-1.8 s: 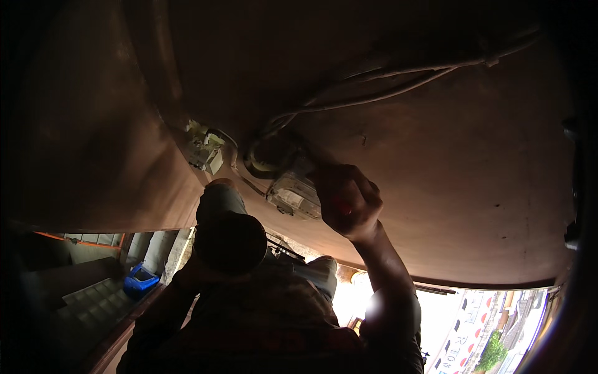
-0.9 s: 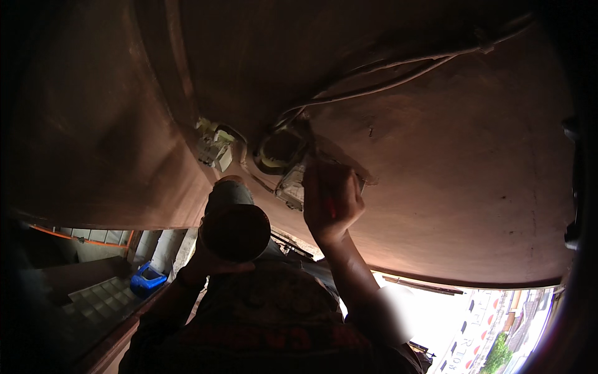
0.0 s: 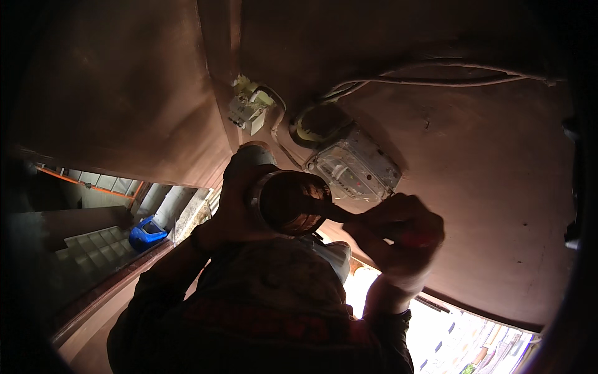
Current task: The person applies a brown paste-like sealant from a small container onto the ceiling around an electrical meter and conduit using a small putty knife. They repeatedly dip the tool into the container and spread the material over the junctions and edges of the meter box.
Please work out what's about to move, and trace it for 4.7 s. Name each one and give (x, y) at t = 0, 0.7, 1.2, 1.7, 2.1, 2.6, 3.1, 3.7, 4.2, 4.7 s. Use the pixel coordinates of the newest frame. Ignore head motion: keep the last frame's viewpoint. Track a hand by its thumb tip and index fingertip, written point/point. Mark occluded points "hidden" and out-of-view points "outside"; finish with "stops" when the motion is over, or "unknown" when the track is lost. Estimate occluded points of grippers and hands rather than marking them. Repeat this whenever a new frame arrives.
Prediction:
paint-stained cup of brown coating: (288, 202) (294, 199) (297, 199) (300, 199) (297, 198) (296, 197) (288, 194) (278, 191) stops
small red-handled brush: (360, 222) (343, 215) (345, 214) (350, 224) (346, 202) (347, 222) (402, 177) (376, 138) (368, 131) (362, 126)
right hand: (347, 229)/(363, 216) (338, 229)/(339, 222) (345, 230)/(337, 217) (344, 232)/(351, 231) (351, 219)/(350, 225) (342, 229)/(350, 232) (410, 185)/(418, 183) (384, 134)/(387, 134) (372, 132)/(373, 129) (368, 124)/(369, 122)

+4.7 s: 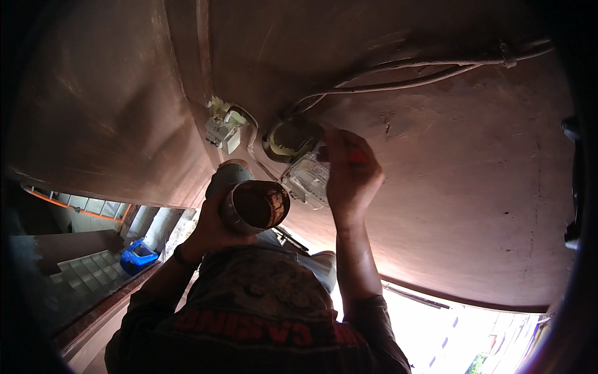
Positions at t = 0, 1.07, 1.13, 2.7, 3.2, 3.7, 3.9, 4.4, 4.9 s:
paint-stained cup of brown coating: (255, 207) (255, 208) (255, 208) (205, 203) (207, 204) (228, 205) (238, 202) (236, 196) (234, 194)
small red-handled brush: (327, 137) (325, 133) (324, 132) (270, 162) (273, 158) (292, 132) (264, 125) (269, 133) (266, 133)
left hand: (255, 242)/(244, 185) (256, 243)/(243, 186) (256, 243)/(244, 186) (222, 222)/(212, 197) (225, 224)/(210, 198) (243, 226)/(215, 192) (247, 219)/(221, 188) (243, 209)/(220, 184) (243, 209)/(219, 181)
right hand: (332, 135)/(334, 132) (328, 130)/(332, 127) (326, 129)/(331, 126) (251, 187)/(262, 168) (255, 178)/(267, 165) (290, 134)/(292, 124) (263, 131)/(266, 118) (264, 141)/(273, 132) (265, 140)/(270, 132)

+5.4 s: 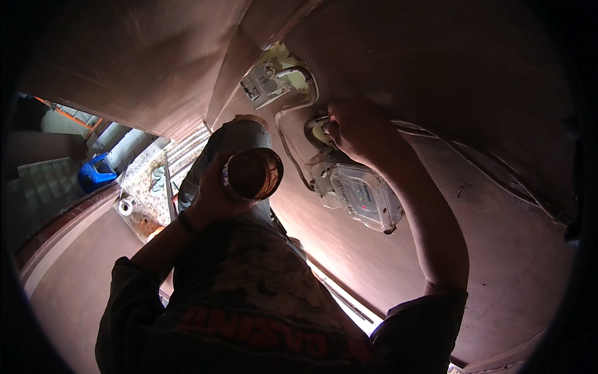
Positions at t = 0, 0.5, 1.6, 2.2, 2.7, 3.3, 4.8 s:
small red-handled brush: (330, 122) (328, 124) (351, 120) (349, 118) (380, 110) (410, 129) (420, 236)
left hand: (255, 198)/(238, 150) (255, 201)/(237, 151) (255, 201)/(240, 152) (256, 203)/(241, 152) (253, 205)/(239, 151) (253, 205)/(240, 152) (252, 212)/(242, 149)
right hand: (329, 129)/(334, 124) (326, 131)/(332, 124) (349, 133)/(359, 125) (354, 129)/(358, 108) (376, 123)/(388, 109) (405, 137)/(415, 128) (429, 252)/(436, 238)

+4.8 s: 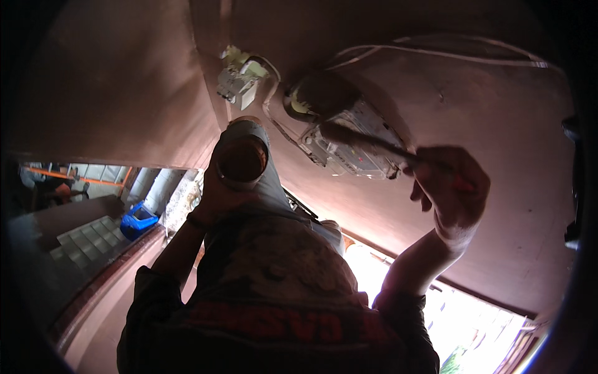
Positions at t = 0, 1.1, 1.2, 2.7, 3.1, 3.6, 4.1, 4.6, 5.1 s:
paint-stained cup of brown coating: (242, 163) (265, 185) (277, 192) (230, 178) (235, 181) (234, 181) (227, 178) (232, 179) (236, 178)
small red-handled brush: (397, 153) (355, 189) (355, 185) (369, 179) (371, 176) (379, 177) (382, 183) (379, 183) (342, 208)
left hand: (257, 195)/(232, 143) (263, 221)/(280, 202) (270, 227)/(288, 216) (228, 219)/(250, 182) (235, 222)/(250, 179) (236, 217)/(253, 180) (230, 218)/(245, 172) (232, 217)/(248, 176) (232, 215)/(257, 168)
right hand: (416, 169)/(419, 151) (358, 195)/(354, 191) (357, 190)/(354, 185) (368, 186)/(367, 181) (373, 184)/(371, 178) (380, 187)/(378, 181) (384, 190)/(381, 182) (381, 189)/(377, 182) (347, 209)/(342, 205)

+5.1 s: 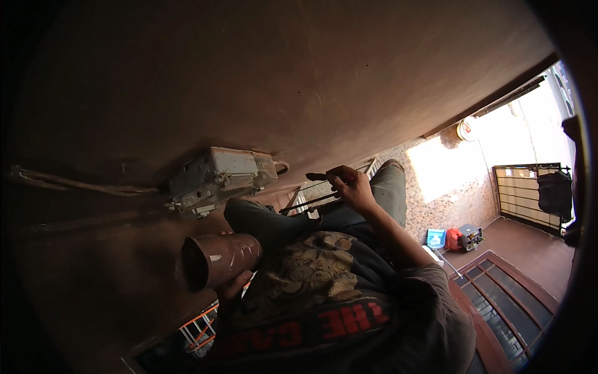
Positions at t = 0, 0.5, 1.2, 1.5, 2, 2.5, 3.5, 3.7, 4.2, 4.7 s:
paint-stained cup of brown coating: (221, 260) (225, 259) (227, 258) (231, 259) (250, 254) (248, 239) (245, 243) (252, 236) (245, 242) (236, 243)
small red-handled brush: (329, 178) (320, 166) (298, 157) (300, 154) (340, 181) hidden hidden hidden hidden hidden
left hand: (247, 276)/(226, 243) (253, 275)/(239, 243) (259, 282)/(235, 244) (262, 282)/(238, 244) (282, 273)/(246, 240) (277, 258)/(224, 239) (267, 264)/(225, 236) (272, 258)/(231, 231) (262, 261)/(228, 233) (254, 260)/(219, 236)
right hand: (331, 175)/(329, 174) (325, 163)/(322, 163) (297, 160)/(295, 157) (309, 157)/(305, 155) (343, 178)/(341, 177) (325, 190)/(330, 185) (326, 195)/(331, 191) (335, 196)/(340, 192) stops

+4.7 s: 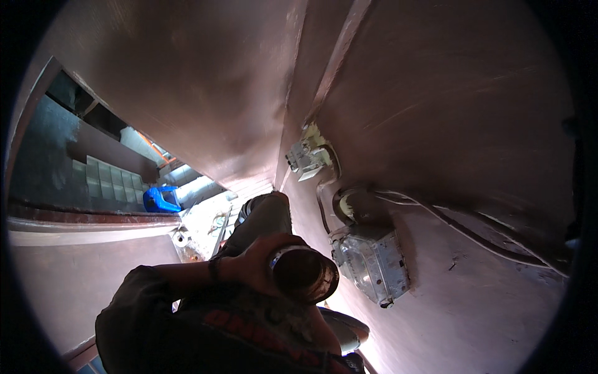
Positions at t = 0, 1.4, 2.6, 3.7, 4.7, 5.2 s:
paint-stained cup of brown coating: (304, 274) (332, 179) (330, 267) (297, 287) (297, 290) (295, 293)
small red-handled brush: hidden hidden (334, 295) (302, 310) stops
left hand: (289, 297)/(303, 243) (302, 229)/(347, 157) (311, 291)/(362, 274) (302, 288)/(331, 294) (300, 290)/(321, 294) (294, 290)/(320, 294)
right hand: (297, 277)/(300, 278) (310, 199)/(313, 199) (327, 283)/(325, 287) (311, 305)/(302, 303) stops

